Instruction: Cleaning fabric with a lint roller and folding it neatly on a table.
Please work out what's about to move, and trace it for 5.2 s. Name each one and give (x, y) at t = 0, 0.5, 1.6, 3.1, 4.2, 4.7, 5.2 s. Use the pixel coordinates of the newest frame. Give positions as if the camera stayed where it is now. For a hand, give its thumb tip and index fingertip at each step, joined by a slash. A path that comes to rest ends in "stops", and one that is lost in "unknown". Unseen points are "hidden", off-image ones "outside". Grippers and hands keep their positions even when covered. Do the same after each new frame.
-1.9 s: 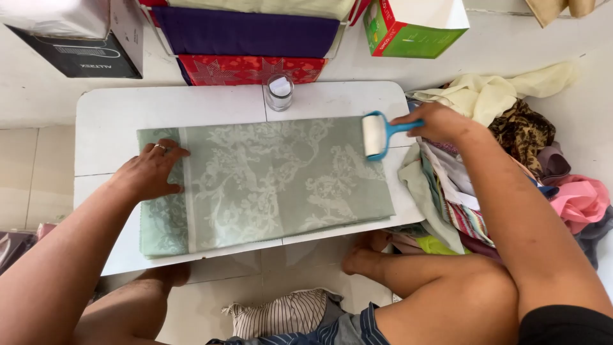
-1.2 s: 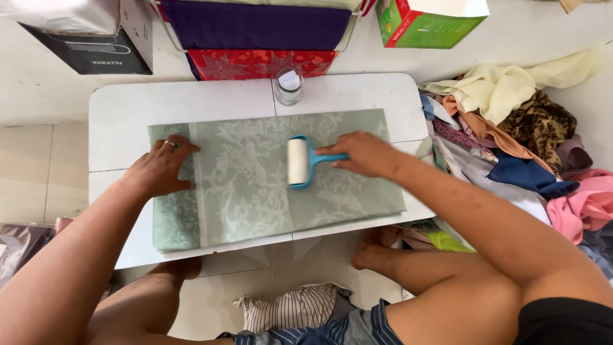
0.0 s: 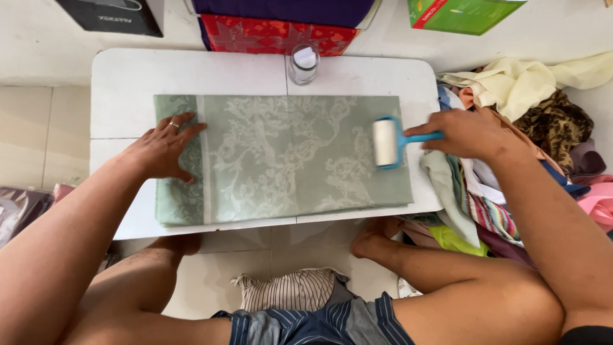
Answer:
blue lint roller: (396, 141) (319, 168) (407, 176) (211, 204) (261, 157) (186, 162) (187, 169)
left hand: (190, 183)/(201, 125) (189, 183)/(201, 124) (174, 212)/(180, 162) (145, 173)/(162, 153) (148, 169)/(164, 147) (141, 165)/(166, 148) (136, 166)/(151, 146)
right hand: (425, 148)/(406, 136) (350, 179)/(328, 163) (444, 188)/(424, 172) (238, 206)/(223, 196) (286, 157)/(272, 146) (216, 169)/(197, 156) (205, 166)/(190, 159)

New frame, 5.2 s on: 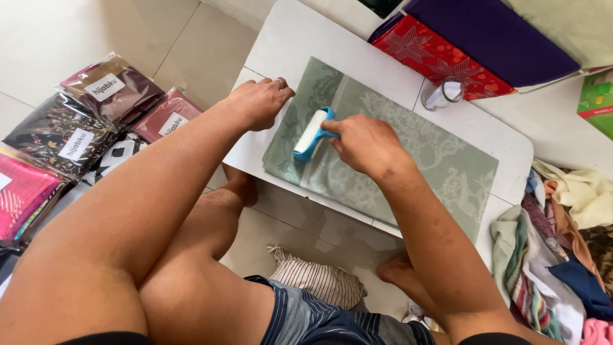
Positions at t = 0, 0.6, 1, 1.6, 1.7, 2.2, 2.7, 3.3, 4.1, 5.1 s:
blue lint roller: (316, 134) (416, 145) (336, 98) (320, 85) (340, 88) (354, 95) (359, 106) (485, 188) (403, 164) outside
left hand: (264, 107)/(282, 97) (271, 113)/(290, 116) (270, 110)/(287, 107) (273, 102)/(283, 93) (273, 101)/(282, 92) (271, 108)/(286, 96) (281, 127)/(294, 106) (289, 118)/(282, 108) (306, 132)/(318, 112) (300, 124)/(316, 111)
right hand: (335, 141)/(321, 128) (444, 155)/(431, 143) (362, 116)/(350, 97) (345, 101)/(334, 82) (368, 103)/(355, 82) (381, 101)/(365, 86) (394, 125)/(381, 103) (533, 206)/(518, 189) (448, 189)/(438, 167) outside

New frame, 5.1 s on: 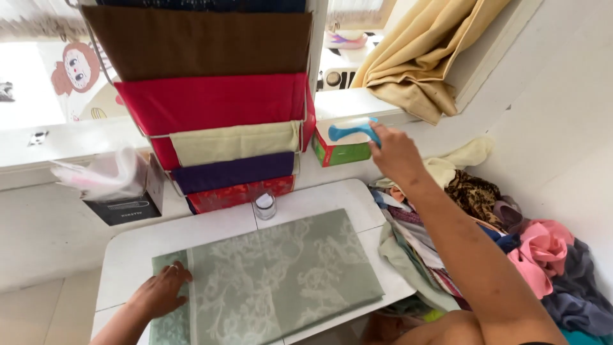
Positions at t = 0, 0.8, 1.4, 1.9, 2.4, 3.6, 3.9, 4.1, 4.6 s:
blue lint roller: (356, 130) hidden hidden hidden hidden (339, 145) stops
green patterned fabric: (268, 280) (268, 280) (267, 264) (266, 278) (261, 277) (252, 274) stops
left hand: (180, 300)/(187, 280) outside/(207, 327) outside/(205, 326) outside (158, 322)/(159, 316) (157, 280)/(146, 276) (154, 280)/(146, 272) (153, 281)/(144, 271) (200, 295)/(190, 272)
right hand: (371, 141)/(371, 122) (370, 293)/(350, 268) (362, 302)/(347, 283) (363, 296)/(359, 297) (358, 256)/(353, 255) (337, 238)/(341, 214) (344, 257)/(343, 224) (346, 255)/(344, 227) (305, 262)/(304, 234)

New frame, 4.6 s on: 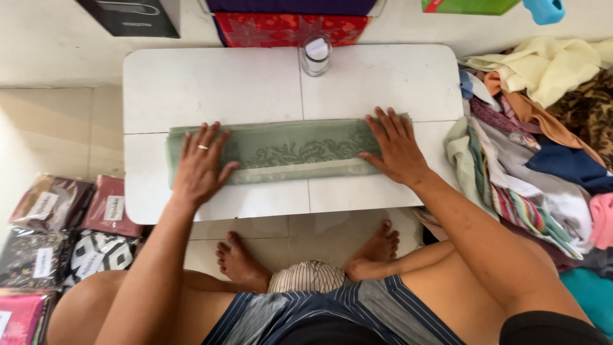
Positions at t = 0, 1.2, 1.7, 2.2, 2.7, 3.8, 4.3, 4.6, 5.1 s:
blue lint roller: (536, 4) (536, 4) (536, 4) (536, 4) (536, 4) (318, 133) (337, 133) (311, 143) (316, 140)
left hand: (236, 161)/(225, 133) (336, 171)/(335, 137) (313, 149)/(314, 122) (315, 153)/(316, 126) (298, 155)/(296, 152) (253, 162)/(252, 143) unknown

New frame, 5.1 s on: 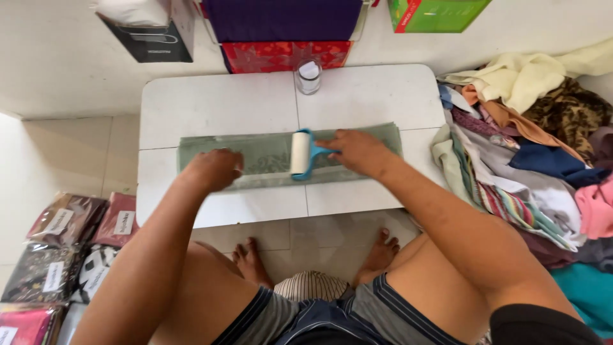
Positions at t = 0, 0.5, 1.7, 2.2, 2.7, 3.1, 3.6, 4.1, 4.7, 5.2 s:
blue lint roller: (308, 153) (383, 142) (305, 161) (367, 158) (402, 151) (328, 150) (236, 175) (195, 178) (251, 151) (182, 159)
left hand: (236, 174)/(240, 170) (241, 174)/(236, 163) (233, 180)/(232, 160) (234, 181)/(232, 165) (226, 179)/(217, 171) (213, 170)/(197, 164) (215, 141)/(198, 133) (209, 130)/(198, 126) (196, 130)/(190, 130) (187, 143)/(187, 141)
right hand: (332, 158)/(318, 146) (412, 146)/(400, 132) (332, 167)/(316, 156) (399, 162)/(383, 150) (434, 152)/(418, 140) (360, 151)/(347, 141) (272, 169)/(259, 159) (229, 171)/(216, 162) (289, 140)/(279, 133) (210, 149)/(194, 143)

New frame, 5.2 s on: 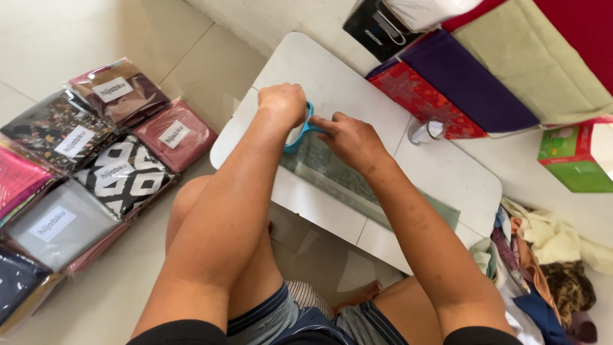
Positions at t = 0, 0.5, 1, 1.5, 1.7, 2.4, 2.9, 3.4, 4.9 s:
blue lint roller: (302, 128) (402, 181) (410, 199) (450, 230) (431, 217) (391, 192) (451, 241) (420, 207) (462, 243)
left hand: (294, 109)/(290, 104) (290, 132)/(296, 122) (301, 142)/(307, 118) (309, 157)/(307, 143) (310, 155)/(307, 142) (299, 151)/(292, 140) (297, 151)/(291, 139) (299, 148)/(295, 130) (315, 156)/(309, 138)
right hand: (322, 135)/(312, 118) (426, 201)/(417, 180) (430, 216)/(423, 199) (469, 245)/(464, 228) (449, 232)/(444, 216) (406, 208)/(401, 192) (469, 259)/(464, 241) (438, 223)/(433, 207) (468, 266)/(475, 258)

